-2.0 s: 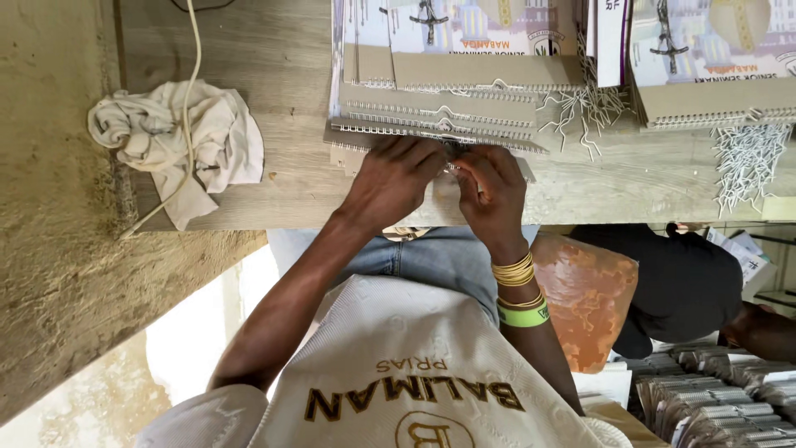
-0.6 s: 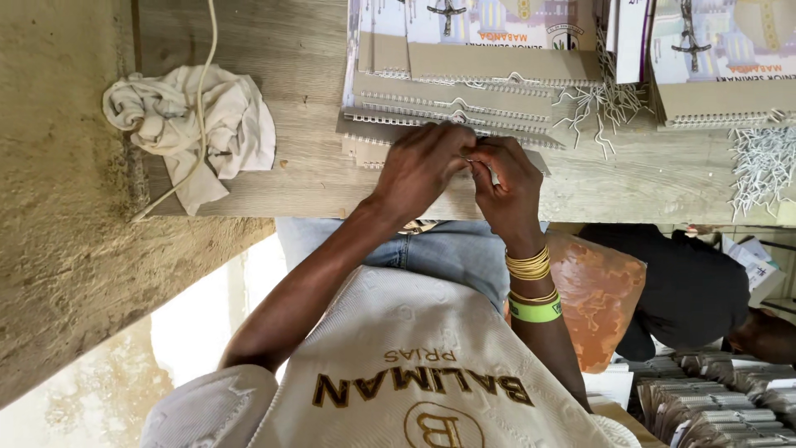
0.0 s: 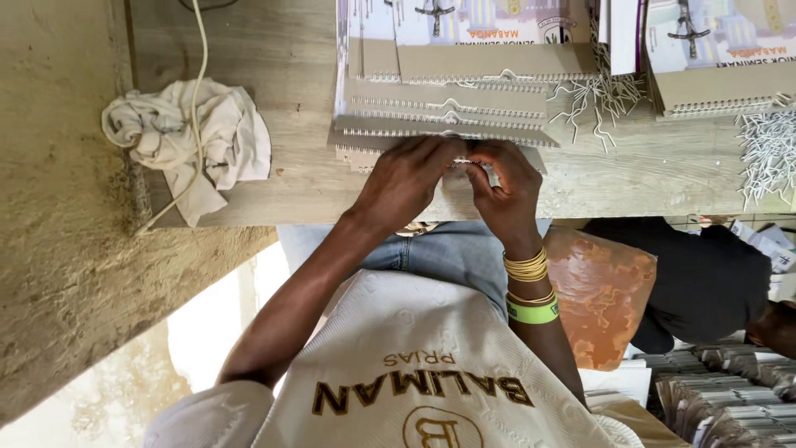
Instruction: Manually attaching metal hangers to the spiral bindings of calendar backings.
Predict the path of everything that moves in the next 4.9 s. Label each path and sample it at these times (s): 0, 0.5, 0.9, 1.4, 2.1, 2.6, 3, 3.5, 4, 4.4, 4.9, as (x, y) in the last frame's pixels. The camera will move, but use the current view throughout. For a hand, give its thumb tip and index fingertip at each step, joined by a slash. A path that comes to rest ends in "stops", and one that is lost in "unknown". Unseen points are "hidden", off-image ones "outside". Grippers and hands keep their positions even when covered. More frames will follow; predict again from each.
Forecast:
bunch of spiral-bound calendars: (455, 72) (452, 70) (467, 7) (476, 9) (451, 34) (463, 49) (460, 54) (460, 51) (460, 51) (461, 46) (457, 56)
white wire hanger: (461, 161) (442, 153) (464, 133) (471, 102) (452, 126) stops
white wire hanger: hidden hidden hidden (603, 151) (528, 152) (476, 153) (461, 154) (469, 152) (444, 155) (435, 149) (457, 157)
left hand: (449, 163)/(461, 153) (416, 155)/(422, 153) (427, 139)/(431, 138) (437, 110)/(440, 108) (424, 169)/(427, 172) (423, 148)/(423, 153) (427, 148)/(424, 154) (423, 148)/(419, 150) (408, 142)/(410, 148) (409, 135)/(410, 144) (442, 147)/(443, 154)
right hand: (461, 158)/(466, 158) (462, 154)/(463, 160) (611, 147)/(612, 131) (613, 161)/(608, 164) (492, 153)/(494, 168) (500, 153)/(491, 155) (478, 155)/(473, 156) (489, 154)/(483, 154) (464, 160)/(454, 162) (441, 162)/(455, 148) (463, 151)/(464, 151)

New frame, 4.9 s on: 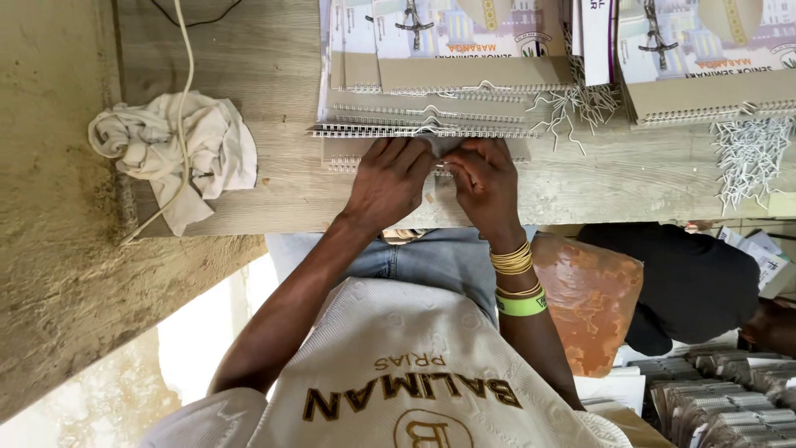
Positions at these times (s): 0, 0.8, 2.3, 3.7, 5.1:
white wire hanger: hidden hidden (569, 143) (445, 164) (445, 150)
left hand: (425, 156)/(427, 162) (468, 197)/(459, 187) (423, 157)/(434, 139) (408, 160)/(404, 164) (427, 142)/(431, 146)
right hand: (446, 160)/(448, 159) (467, 152)/(467, 141) (584, 155)/(588, 161) (464, 168)/(458, 169) (453, 145)/(448, 146)

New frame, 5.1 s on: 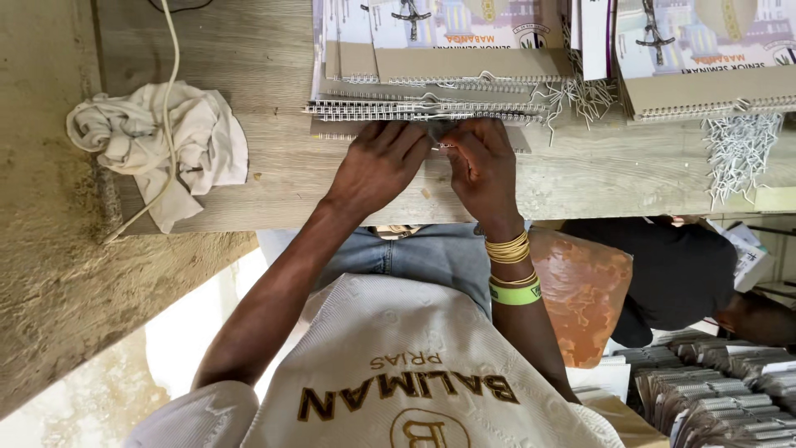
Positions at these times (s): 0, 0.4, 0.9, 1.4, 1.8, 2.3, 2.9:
bunch of spiral-bound calendars: (435, 60) (433, 57) (432, 53) (427, 41) (433, 32) (434, 29) (426, 44)
left hand: (420, 137)/(424, 142) (419, 130)/(423, 131) (442, 137)/(433, 142) (454, 176)/(453, 155) (418, 122)/(428, 79) (412, 88)/(452, 55) (383, 117)/(422, 82)
right hand: (446, 140)/(441, 141) (445, 137)/(442, 139) (442, 140)/(447, 139) (469, 147)/(450, 159) (441, 151)/(448, 151) (441, 149)/(447, 150) (441, 152)/(453, 148)

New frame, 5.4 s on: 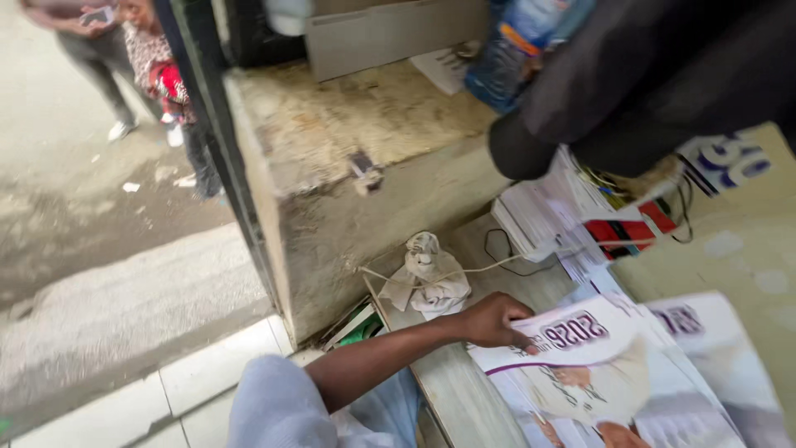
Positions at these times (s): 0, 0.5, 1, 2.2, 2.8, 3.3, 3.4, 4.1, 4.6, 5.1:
bunch of spiral-bound calendars: (616, 392) (587, 395) outside outside stops
white wire hanger: hidden hidden hidden hidden hidden outside outside (540, 439) outside outside
spiral-bound calendar with pope picture: hidden hidden (658, 392) (658, 392) (658, 392) (635, 389) (633, 388) (620, 386) (634, 392) (633, 397)
left hand: (535, 352)/(533, 336) (560, 384)/(553, 364) (516, 436)/(500, 421) (519, 399)/(536, 389) (508, 410)/(515, 412) (531, 411)/(530, 412) (532, 408)/(531, 409) (526, 408)/(527, 410) (558, 441)/(552, 445) (561, 441)/(553, 447)

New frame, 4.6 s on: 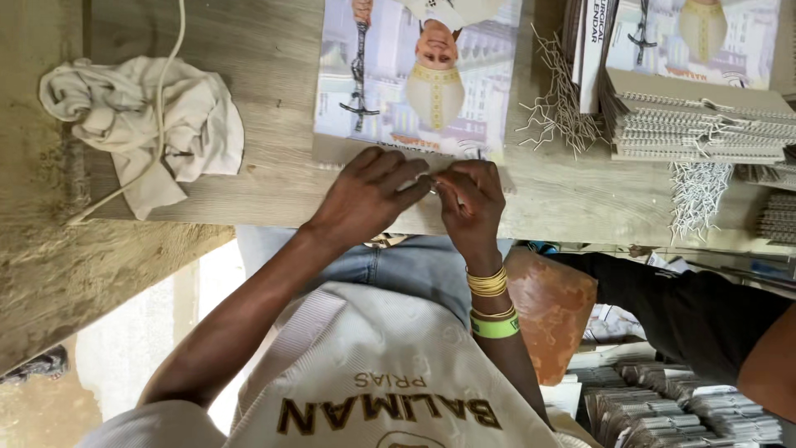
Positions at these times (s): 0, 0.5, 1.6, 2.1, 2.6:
white wire hanger: (433, 188) (433, 186) hidden hidden (437, 123)
spiral-bound calendar with pope picture: (417, 75) (415, 92) (424, 75) (465, 35) (476, 39)
left hand: (418, 175)/(419, 181) (420, 174)/(421, 182) (458, 189)/(449, 173) (416, 98)/(426, 112) (405, 139)/(409, 136)
right hand: (437, 177)/(435, 174) (437, 181)/(434, 181) (437, 180)/(443, 170) (550, 136)/(546, 128) (543, 137)/(543, 137)

